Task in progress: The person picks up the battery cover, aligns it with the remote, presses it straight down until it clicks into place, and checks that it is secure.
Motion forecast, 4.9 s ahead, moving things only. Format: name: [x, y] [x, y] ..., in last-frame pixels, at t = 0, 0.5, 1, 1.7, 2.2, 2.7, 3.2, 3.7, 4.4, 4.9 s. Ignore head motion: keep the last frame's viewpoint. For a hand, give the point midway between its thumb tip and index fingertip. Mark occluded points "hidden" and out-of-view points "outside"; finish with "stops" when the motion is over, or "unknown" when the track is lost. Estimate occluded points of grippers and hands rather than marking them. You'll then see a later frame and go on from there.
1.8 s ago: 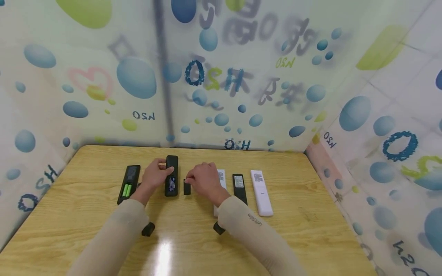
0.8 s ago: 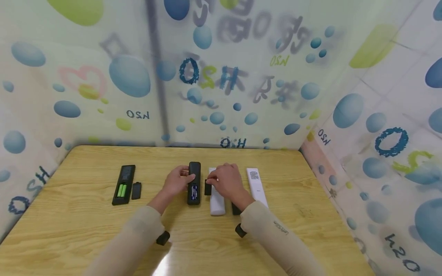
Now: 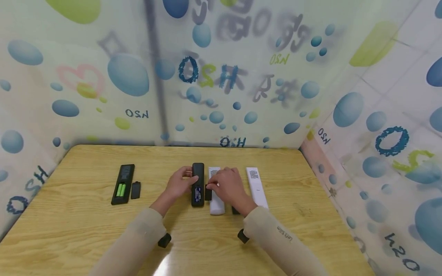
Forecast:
narrow black battery cover: [209, 192] [200, 196] stops
right hand: [203, 186] [195, 186] [193, 187] [194, 189] [193, 189] [194, 188] [197, 186] stops

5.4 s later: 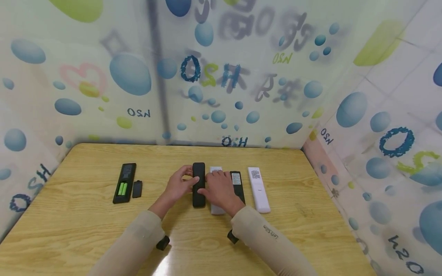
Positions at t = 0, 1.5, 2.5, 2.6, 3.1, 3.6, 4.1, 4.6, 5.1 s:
rounded black remote: [199, 185] [196, 189] [198, 196] stops
left hand: [193, 173] [190, 176] [191, 184] [191, 184] [190, 184] [181, 177] [154, 168] [122, 169] unknown
right hand: [198, 187] [206, 180] [217, 182] [217, 182] [216, 184] [212, 184] [185, 187] [162, 193] [146, 189]

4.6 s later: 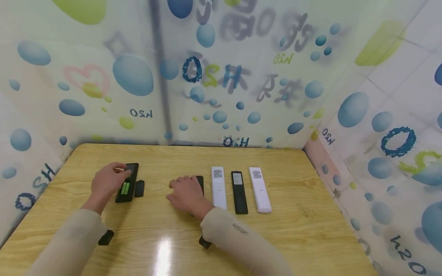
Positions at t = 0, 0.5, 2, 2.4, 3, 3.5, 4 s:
black remote with green batteries: [127, 182] [127, 182] [127, 182] [127, 181] [132, 177] [156, 174] [172, 179]
wide black battery cover: [139, 189] [139, 189] [141, 189] [142, 188] [151, 187] [170, 179] [189, 179]
right hand: [164, 192] [148, 189] [136, 188] [135, 186] [144, 182] [165, 175] [182, 175]

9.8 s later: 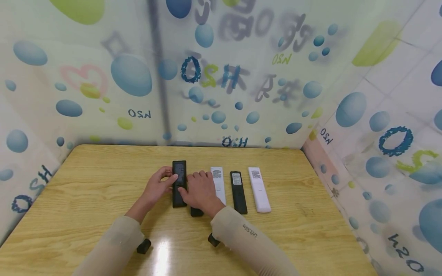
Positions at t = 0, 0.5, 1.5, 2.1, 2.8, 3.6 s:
black remote with green batteries: [180, 184] [180, 184] [180, 184] [180, 184] [180, 184] [175, 193]
right hand: [180, 184] [180, 184] [181, 186] [181, 185] [181, 186] [191, 183]

